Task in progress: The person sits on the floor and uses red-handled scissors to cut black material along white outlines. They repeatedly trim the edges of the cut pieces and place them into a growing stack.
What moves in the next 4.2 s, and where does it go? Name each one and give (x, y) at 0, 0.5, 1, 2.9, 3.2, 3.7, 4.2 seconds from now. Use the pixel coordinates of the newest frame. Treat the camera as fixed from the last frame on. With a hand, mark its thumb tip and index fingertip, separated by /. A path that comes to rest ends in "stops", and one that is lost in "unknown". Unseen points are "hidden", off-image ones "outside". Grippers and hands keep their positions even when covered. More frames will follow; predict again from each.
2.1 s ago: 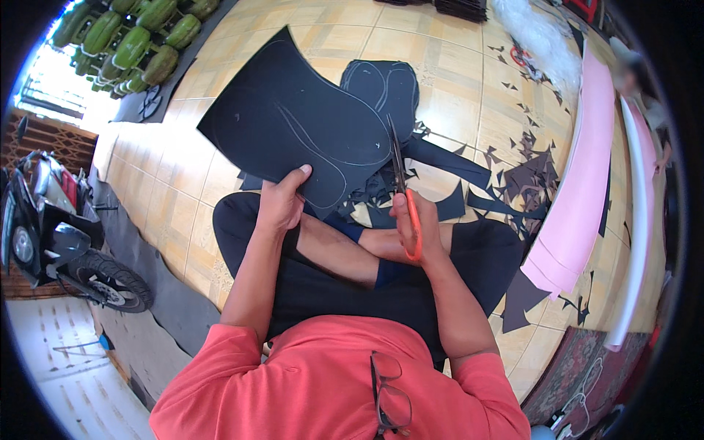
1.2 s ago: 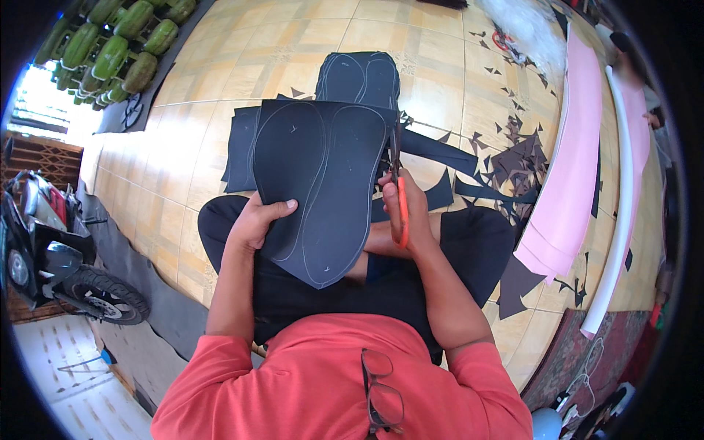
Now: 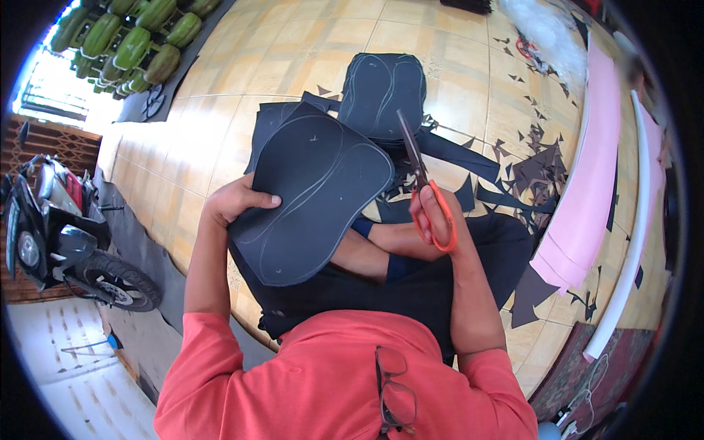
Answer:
red-handled scissors: (424, 179) (428, 177) (417, 180) (419, 186) (413, 186) (424, 173) (426, 107)
black sheet with white outlines: (309, 192) (332, 155) (315, 134) (340, 195) (321, 188) (337, 162) (380, 90)
left hand: (279, 202)/(287, 182) (365, 211)/(364, 187) (339, 174)/(329, 151) (316, 216)/(320, 192) (299, 206)/(303, 184) (314, 173)/(317, 155) (350, 105)/(345, 98)
right hand: (421, 190)/(416, 211) (404, 199)/(395, 192) (400, 191)/(409, 189) (407, 198)/(413, 204) (407, 197)/(412, 209) (419, 183)/(410, 198) (413, 125)/(420, 131)

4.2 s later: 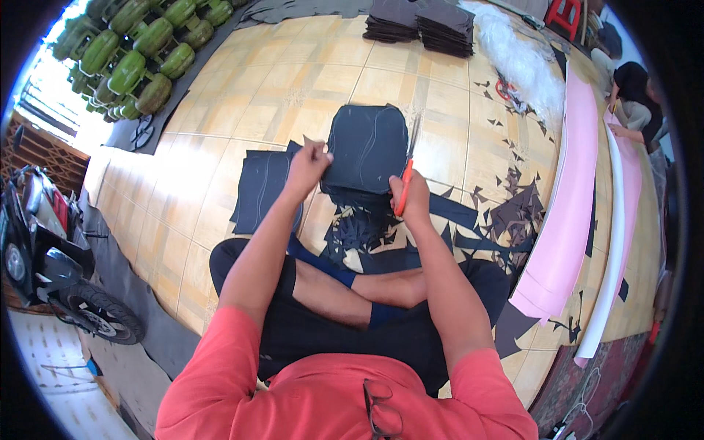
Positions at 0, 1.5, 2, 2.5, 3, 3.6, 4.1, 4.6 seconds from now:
red-handled scissors: (408, 163) (434, 191) (390, 227) (388, 235) (391, 232) (399, 230) (391, 229) (407, 221)
black sheet with white outlines: (366, 148) (373, 162) stops
black sheet with white outlines: (262, 189) (228, 152) (282, 196) (279, 196) (280, 202) (332, 253) (315, 259) (310, 280)
left hand: (336, 160)/(331, 152) (248, 189)/(245, 175) (308, 232)/(302, 212) (299, 228)/(293, 204) (284, 225)/(283, 207) (303, 271)/(309, 247) (284, 275)/(289, 250) (265, 245)/(284, 244)
right hand: (395, 180)/(402, 186) (418, 198)/(422, 209) (378, 241)/(381, 242) (382, 244)/(384, 258) (383, 243)/(382, 257) (386, 237)/(390, 241) (384, 238)/(392, 251) (391, 238)/(389, 237)

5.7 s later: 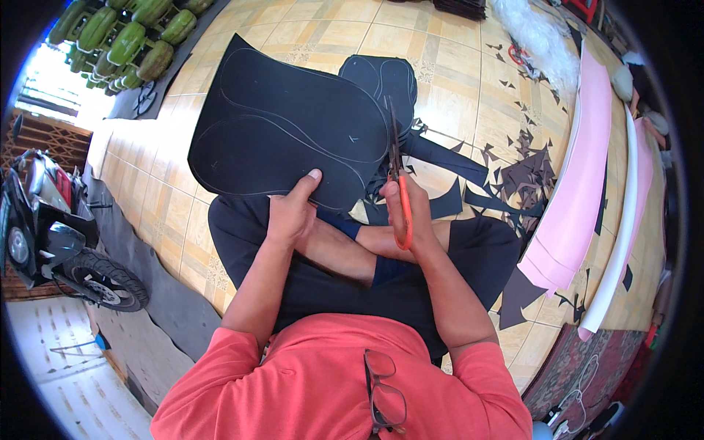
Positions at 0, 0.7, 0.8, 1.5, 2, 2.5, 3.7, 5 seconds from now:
red-handled scissors: (397, 174) (396, 175) (398, 171) (405, 172) (393, 182) (409, 169) (417, 120) (393, 171)
black sheet with white outlines: (289, 130) (297, 137) (308, 153) (329, 190) (288, 182) (297, 173) (376, 85) (376, 85)
black sheet with white outlines: (263, 140) (263, 140) (263, 140) (263, 140) hidden hidden (274, 140) (279, 122)
left hand: (314, 172)/(304, 148) (296, 166)/(295, 151) (296, 176)/(295, 162) (310, 207)/(309, 189) (269, 197)/(270, 177) (273, 181)/(275, 161) (279, 171)/(261, 159) (296, 167)/(285, 143)
right hand: (384, 184)/(390, 195) (388, 184)/(387, 199) (388, 182)/(388, 193) (392, 181)/(397, 185) (387, 193)/(401, 207) (402, 179)/(396, 197) (402, 126)/(415, 142) (377, 183)/(385, 182)

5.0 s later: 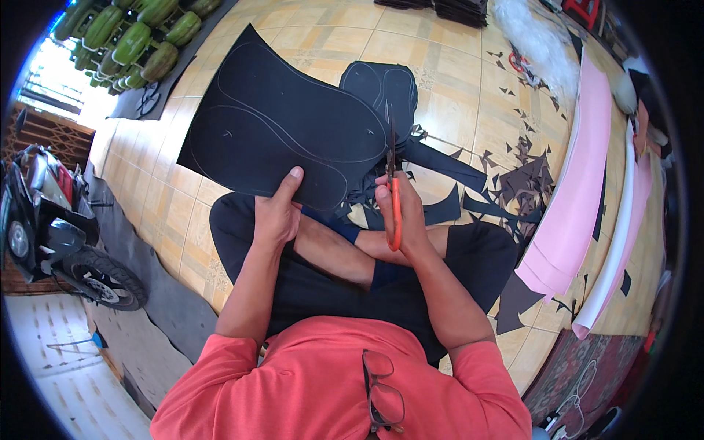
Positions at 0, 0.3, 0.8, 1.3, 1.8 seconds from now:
black sheet with white outlines: (282, 126) (277, 126) (277, 126) (278, 130) (318, 186)
left hand: (297, 171)/(286, 148) (287, 163)/(278, 142) (284, 163)/(276, 143) (280, 165)/(272, 147) (293, 205)/(292, 180)
right hand: (376, 187)/(384, 187) (378, 189)/(386, 204) (384, 187)/(381, 202) (378, 190)/(378, 210) (385, 182)/(388, 183)

